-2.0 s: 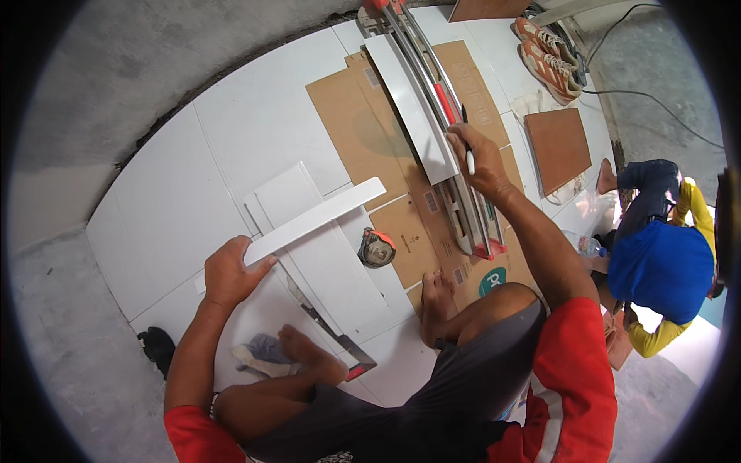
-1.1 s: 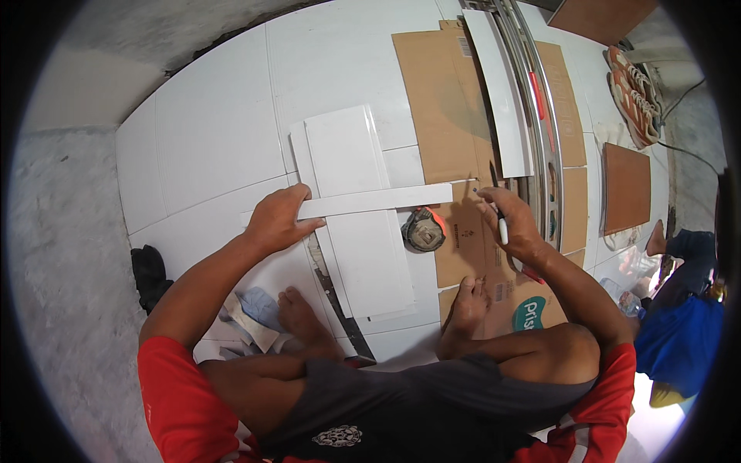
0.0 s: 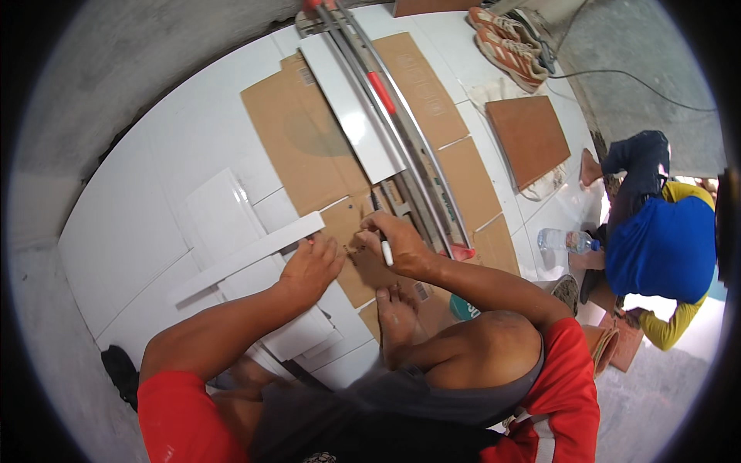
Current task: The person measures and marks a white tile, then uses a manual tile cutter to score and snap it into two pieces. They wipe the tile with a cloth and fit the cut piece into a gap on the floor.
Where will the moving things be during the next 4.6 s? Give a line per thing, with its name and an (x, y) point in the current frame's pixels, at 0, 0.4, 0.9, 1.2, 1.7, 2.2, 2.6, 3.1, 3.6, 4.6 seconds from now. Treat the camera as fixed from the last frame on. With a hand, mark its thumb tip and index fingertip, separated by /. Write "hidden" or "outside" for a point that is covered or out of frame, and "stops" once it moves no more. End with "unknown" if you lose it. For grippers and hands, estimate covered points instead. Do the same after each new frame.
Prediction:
orange and black tape measure: (313, 241) (353, 260) (364, 241) (342, 187) (167, 155) (198, 271) (206, 327) (214, 358) (213, 350) (191, 371)
black and white marker pen: (383, 241) (407, 232) (408, 233) (393, 154) (201, 118) (238, 215) (251, 216) (310, 180) (322, 254) (246, 243)
left hand: (327, 268)/(339, 251) (358, 286)/(374, 270) (374, 287)/(397, 256) (290, 187)/(295, 177) (182, 186)/(165, 121) (215, 301)/(215, 236) (220, 276)/(233, 284) (214, 315)/(224, 334) (203, 309)/(216, 323) (196, 334)/(207, 350)
right hand: (365, 237)/(367, 227) (383, 223)/(386, 220) (380, 218)/(357, 229) (348, 137)/(334, 142) (153, 140)/(163, 116) (196, 236)/(218, 228) (209, 239)/(237, 235) (296, 191)/(298, 178) (313, 264)/(315, 254) (263, 253)/(252, 254)

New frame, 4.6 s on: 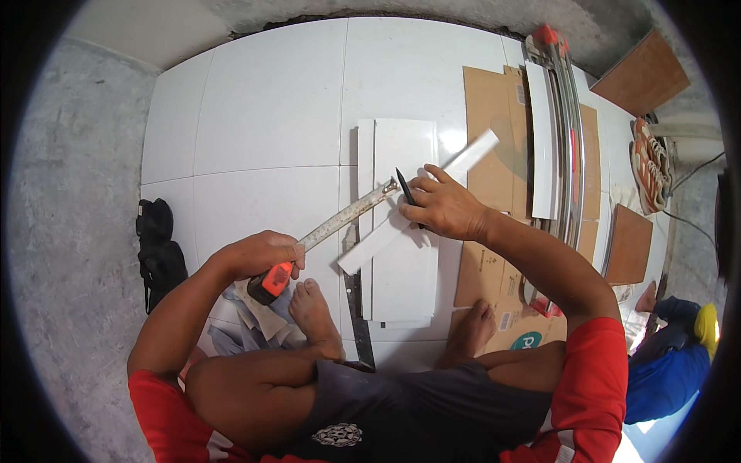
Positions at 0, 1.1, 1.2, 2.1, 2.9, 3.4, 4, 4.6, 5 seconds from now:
narrow white tile strip: (415, 208) (394, 202) (392, 202) (382, 188) (368, 182) (363, 184) (362, 182) (357, 181) (354, 180)
orange and black tape measure: (270, 282) (256, 264) (256, 265) (259, 254) (279, 246) (280, 242) stops
black and white marker pen: (409, 196) (409, 184) (408, 184) (392, 203) (395, 199) stops
left hand: (304, 250)/(299, 270) (288, 245)/(282, 255) (289, 246)/(283, 256) (296, 231)/(293, 238) (313, 218)/(311, 226) (314, 216)/(309, 224) stops
right hand: (419, 215)/(408, 209) (418, 213)/(405, 201) (417, 213)/(404, 200) (386, 217)/(381, 203) (386, 213)/(383, 197) (388, 212)/(383, 198) (387, 211)/(383, 197) (386, 205)/(385, 199) (385, 204)/(384, 199)

